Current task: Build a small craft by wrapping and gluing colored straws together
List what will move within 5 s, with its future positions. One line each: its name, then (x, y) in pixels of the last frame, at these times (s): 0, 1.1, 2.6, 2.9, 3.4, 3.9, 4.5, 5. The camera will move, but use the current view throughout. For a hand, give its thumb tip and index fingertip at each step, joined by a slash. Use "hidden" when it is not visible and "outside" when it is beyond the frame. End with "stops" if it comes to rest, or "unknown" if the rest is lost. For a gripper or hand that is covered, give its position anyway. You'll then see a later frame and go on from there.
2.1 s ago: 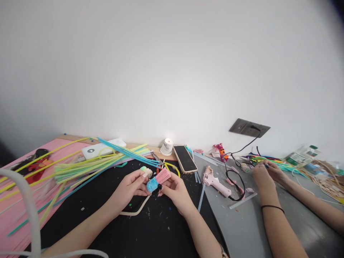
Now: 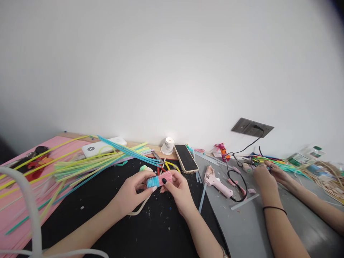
pink and blue pipe-cleaner craft: (159, 180) (158, 182) (156, 181) (156, 181) (156, 181) (156, 183) (156, 184) (155, 186)
left hand: (155, 187)/(157, 177) (155, 188)/(157, 179) (153, 185)/(155, 180) (153, 185)/(154, 179) (155, 186)/(155, 180) (155, 188)/(156, 183) stops
right hand: (163, 179)/(163, 177) (161, 180)/(164, 182) (161, 184)/(162, 175) (161, 185)/(162, 176) (161, 185)/(162, 176) (160, 186)/(160, 177) (163, 183)/(162, 174) (158, 189)/(156, 184)

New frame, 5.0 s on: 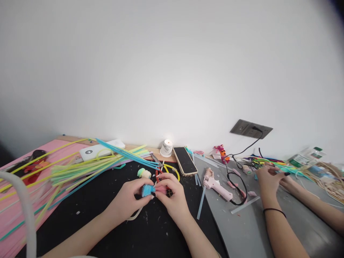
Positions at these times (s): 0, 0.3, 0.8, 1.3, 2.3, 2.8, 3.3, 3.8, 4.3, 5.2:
pink and blue pipe-cleaner craft: (153, 190) (153, 190) (152, 190) (153, 193) (152, 185) (152, 184) (152, 184) (150, 180) (149, 177) (150, 178)
pink hot glue gun: (215, 185) (215, 185) (215, 185) (215, 185) (215, 185) (215, 185) (215, 185) (215, 185) (213, 183) (199, 176)
left hand: (151, 194)/(155, 189) (153, 193)/(155, 190) (155, 193)/(156, 190) (154, 196)/(156, 192) (152, 188)/(152, 184) (151, 187)/(151, 184) (152, 186)/(152, 181) (150, 184)/(151, 178) (149, 181)/(149, 173) (149, 180)/(148, 173)
right hand: (156, 192)/(154, 188) (158, 190)/(156, 188) (161, 188)/(158, 189) (160, 187)/(159, 191) (216, 169)/(217, 171) (212, 169)/(214, 180) unknown

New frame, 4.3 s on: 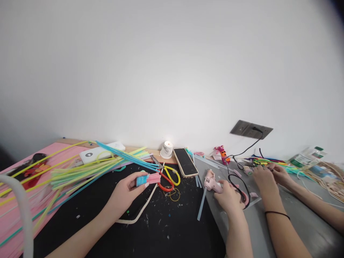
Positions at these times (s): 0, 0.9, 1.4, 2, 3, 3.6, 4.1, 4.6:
pink hot glue gun: (213, 184) (198, 177) (176, 187) (175, 188) (176, 187) (176, 187) (174, 189) (200, 175)
right hand: (219, 193)/(219, 183) (192, 177)/(189, 177) (170, 191)/(170, 190) (169, 192)/(169, 192) (170, 192)/(173, 199) (170, 193)/(173, 199) (170, 195)/(173, 201) (195, 180)/(193, 173)

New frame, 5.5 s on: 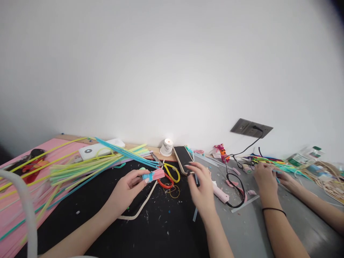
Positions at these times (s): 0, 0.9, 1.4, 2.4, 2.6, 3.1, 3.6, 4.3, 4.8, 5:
pink and blue pipe-cleaner craft: (153, 176) (153, 177) (152, 176) (152, 178) (152, 179) (154, 183) (153, 189) stops
left hand: (150, 180)/(150, 173) (151, 180)/(151, 174) (149, 179)/(149, 173) (149, 176)/(150, 173) (148, 176)/(150, 174) (152, 185)/(154, 179) (148, 191)/(154, 191) (148, 194)/(153, 188) (148, 192)/(153, 193) (147, 193)/(153, 191)
right hand: (192, 174)/(186, 167) (164, 185)/(153, 177) (162, 187)/(151, 177) (160, 189)/(152, 183) (160, 187)/(152, 183) (160, 185)/(154, 184) (158, 191)/(154, 186) (158, 192)/(153, 192) stops

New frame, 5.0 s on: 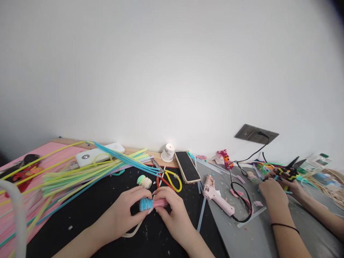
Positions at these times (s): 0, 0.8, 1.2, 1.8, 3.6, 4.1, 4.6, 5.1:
pink and blue pipe-cleaner craft: (152, 204) (152, 205) (152, 202) (152, 202) (140, 174) (137, 171) (134, 169) (130, 167)
single blue pipe cleaner: hidden hidden hidden hidden hidden (136, 153) (163, 133) (174, 168)
left hand: (147, 206)/(153, 204) (147, 207)/(153, 205) (149, 204)/(152, 202) (149, 204)/(152, 203) (138, 179)/(137, 170) (134, 174)/(134, 167) (131, 172)/(129, 163) (124, 167)/(123, 162)
right hand: (159, 207)/(154, 204) (158, 209)/(152, 207) (159, 207)/(154, 199) (158, 207)/(154, 203) (159, 177)/(153, 175) (167, 165)/(163, 163) (186, 165)/(186, 162) (208, 165)/(207, 166)

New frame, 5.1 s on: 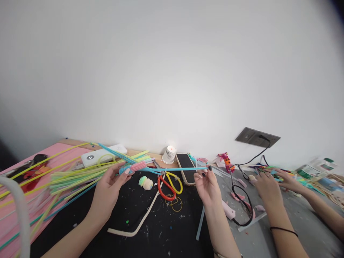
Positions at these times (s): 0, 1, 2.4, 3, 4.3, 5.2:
pink and blue pipe-cleaner craft: (133, 168) (143, 177) (156, 189) (155, 195) (147, 182) (152, 190)
single blue pipe cleaner: (175, 169) (164, 217) (168, 219) (168, 221) (171, 224) (178, 230)
left hand: (127, 168)/(126, 162) (141, 179)/(137, 174) (149, 189)/(151, 184) (154, 196)/(159, 193) (147, 184)/(148, 177) (150, 191)/(152, 182)
right hand: (208, 167)/(207, 168) (169, 184)/(166, 178) (158, 187)/(159, 189) (156, 191)/(160, 194) (162, 184)/(158, 181) (156, 198)/(157, 199)

